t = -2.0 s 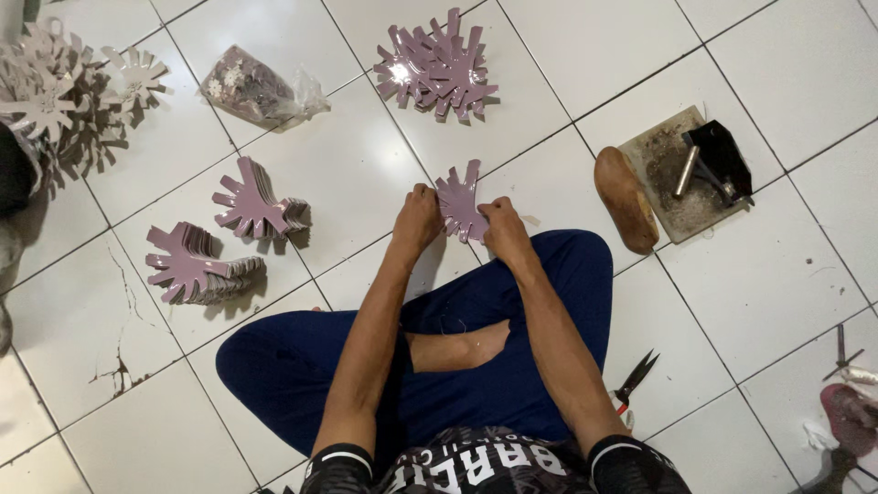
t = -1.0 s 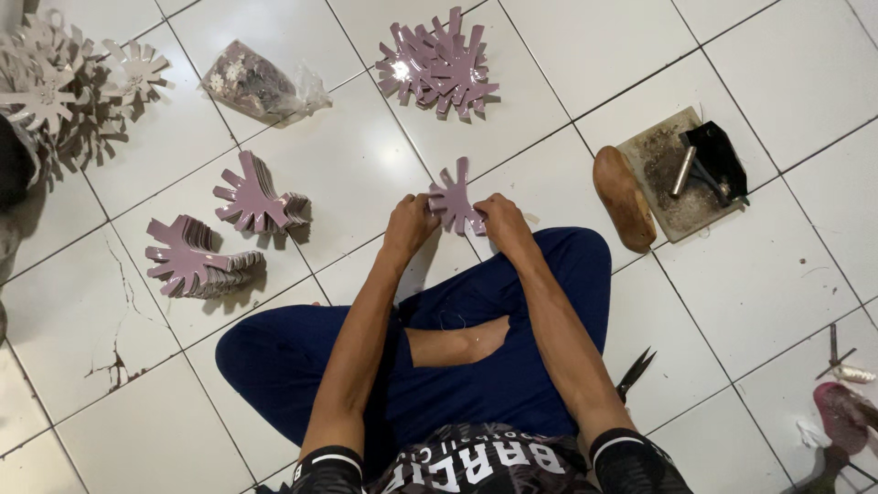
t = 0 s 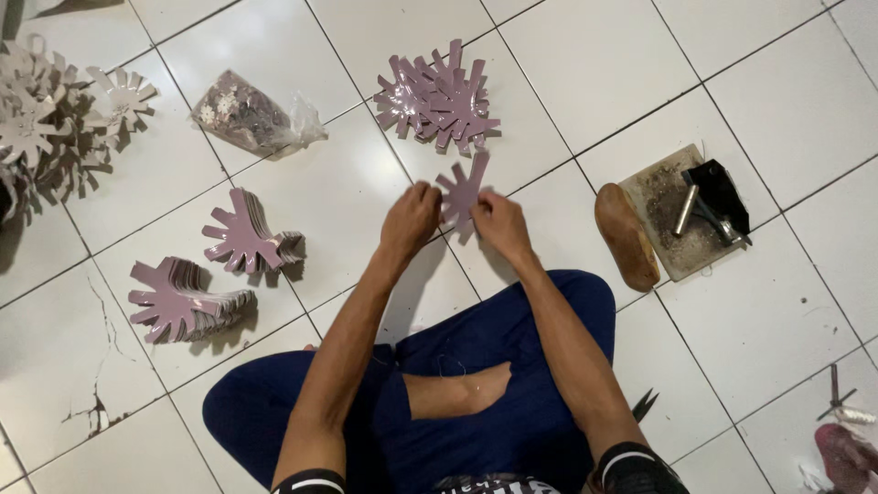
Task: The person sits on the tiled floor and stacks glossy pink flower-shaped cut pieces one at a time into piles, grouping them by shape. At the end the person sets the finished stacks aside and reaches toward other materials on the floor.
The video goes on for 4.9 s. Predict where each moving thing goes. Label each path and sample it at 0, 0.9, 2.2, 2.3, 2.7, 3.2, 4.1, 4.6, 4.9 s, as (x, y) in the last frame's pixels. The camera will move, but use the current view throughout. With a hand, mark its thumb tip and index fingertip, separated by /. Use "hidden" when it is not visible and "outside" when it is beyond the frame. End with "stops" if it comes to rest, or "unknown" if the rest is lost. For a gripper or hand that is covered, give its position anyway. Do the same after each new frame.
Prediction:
small stack of pink cut pieces: (464, 195) (541, 175) (503, 279) (507, 297) (540, 344) (552, 356) (581, 329) (569, 355) (474, 345)
bunch of loose pink cut pieces: (439, 99) (427, 180) (422, 175) stops
single pink flower-shaped piece: hidden hidden (401, 300) (408, 323) (417, 393) (415, 417) (409, 344) (443, 349) hidden
left hand: (438, 206)/(433, 191) (415, 241)/(420, 222) (375, 319)/(367, 313) (381, 345)/(370, 339) (400, 418)/(390, 410) (406, 451)/(396, 426) (396, 365)/(394, 341) (420, 371)/(426, 341) (422, 347)/(455, 329)
right hand: (473, 199)/(477, 199) (536, 188)/(536, 192) (508, 288)/(489, 271) (511, 309)/(492, 288) (546, 356)/(527, 329) (555, 373)/(536, 338) (592, 351)/(568, 318) (568, 369)/(548, 338) (479, 366)/(488, 327)

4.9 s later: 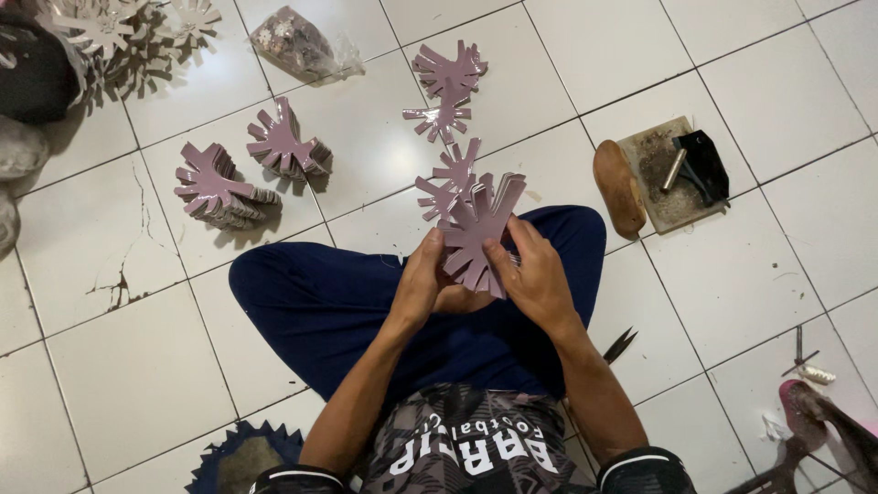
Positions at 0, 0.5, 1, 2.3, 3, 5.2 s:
small stack of pink cut pieces: (481, 233) (494, 232) (546, 229) (475, 226) (325, 183) hidden
left hand: (436, 232)/(465, 230) (452, 261)/(449, 217) (488, 222)/(500, 199) (452, 256)/(448, 232) (311, 201)/(298, 189) (552, 203)/(555, 200)
right hand: (485, 242)/(496, 213) (497, 246)/(501, 222) (547, 240)/(548, 230) (480, 239)/(483, 222) (367, 201)/(353, 186) unknown

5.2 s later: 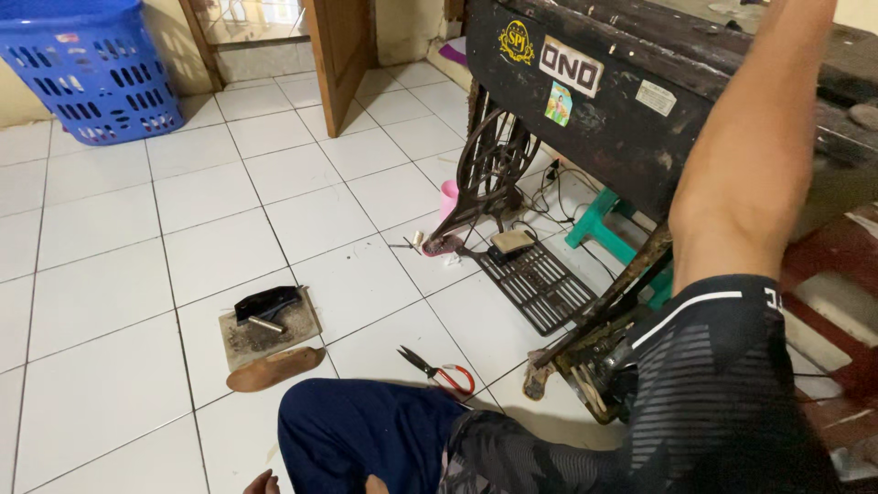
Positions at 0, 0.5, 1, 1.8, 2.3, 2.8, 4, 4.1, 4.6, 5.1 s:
left hand: (263, 446)/(261, 442) (267, 433)/(263, 431) outside outside outside outside outside outside outside outside

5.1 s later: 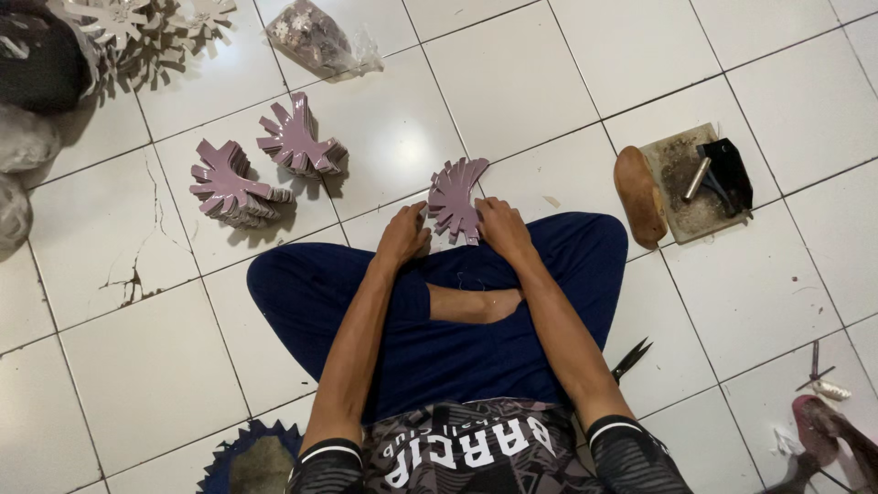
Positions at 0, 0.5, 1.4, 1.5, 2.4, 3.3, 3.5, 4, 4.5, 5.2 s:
bunch of loose pink cut pieces: (456, 199) (464, 199) (469, 193) (457, 192) (457, 206) (448, 211) (450, 211) (454, 201) (449, 214) (446, 214)
right hand: (476, 222)/(473, 200) (481, 218)/(483, 210) (470, 195)/(483, 195) (451, 205)/(472, 191) (461, 200)/(469, 195) (475, 218)/(467, 195) (477, 221)/(466, 209) (482, 214)/(480, 197) (480, 228)/(472, 220) (471, 226)/(457, 216)

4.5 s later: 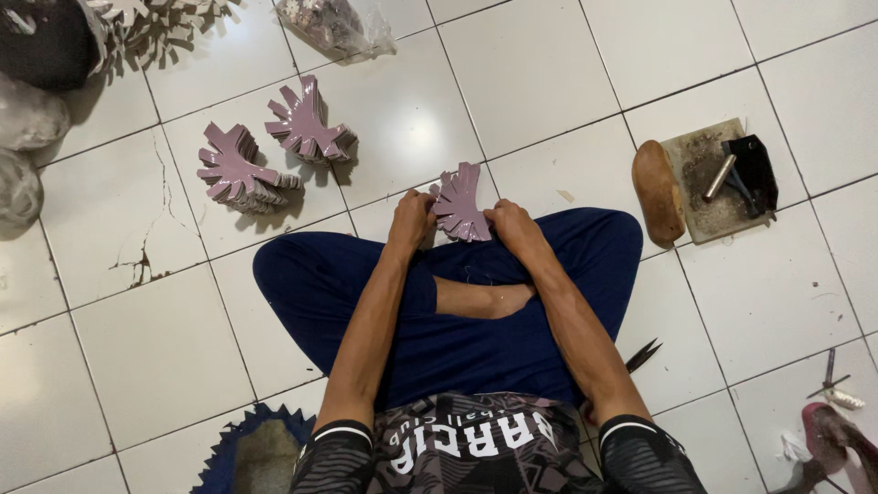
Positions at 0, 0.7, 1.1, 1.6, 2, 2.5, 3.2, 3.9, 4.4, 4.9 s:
bunch of loose pink cut pieces: (460, 204) (456, 204) (456, 210) (450, 228) (451, 295) (480, 351) (474, 310) (452, 279) (358, 190) (281, 107)
left hand: (434, 209)/(436, 196) (435, 220)/(430, 201) (440, 216)/(434, 206) (445, 240)/(434, 230) (454, 297)/(438, 273) (488, 320)/(472, 286) (477, 298)/(470, 269) (459, 280)/(461, 261) (348, 216)/(329, 194) (274, 146)/(274, 129)
right hand: (491, 220)/(484, 211) (482, 217)/(468, 206) (477, 222)/(465, 212) (504, 225)/(492, 201) (520, 256)/(518, 215) (535, 263)/(507, 232) (529, 265)/(517, 222) (504, 256)/(511, 237) (391, 195)/(390, 189) (308, 121)/(318, 119)

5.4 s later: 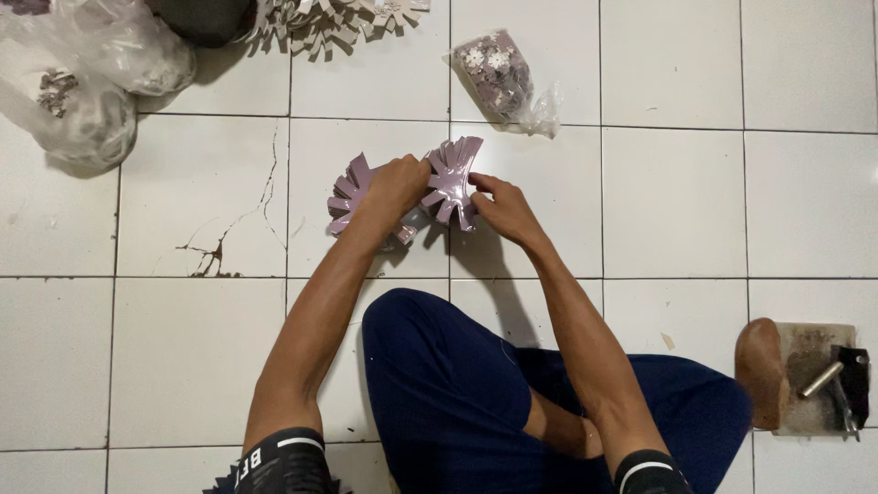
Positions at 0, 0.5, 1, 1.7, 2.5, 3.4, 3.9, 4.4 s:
tall stack of pink cut pieces: (364, 202) (364, 202) (383, 197) (385, 191) (385, 191) hidden hidden hidden
black material piece: (852, 387) (852, 387) (852, 387) (852, 387) (852, 387) (852, 387) outside (855, 476)
left hand: (417, 179)/(415, 176) (321, 204)/(295, 199) (361, 214)/(347, 205) (407, 286)/(382, 265) (443, 352)/(440, 326) (532, 355)/(528, 340) (493, 345)/(493, 333) (504, 349)/(504, 336)
right hand: (474, 193)/(470, 172) (479, 217)/(469, 195) (469, 218)/(458, 200) (582, 270)/(619, 254) (567, 406)/(577, 386) (764, 375)/(775, 371) outside (817, 467)/outside

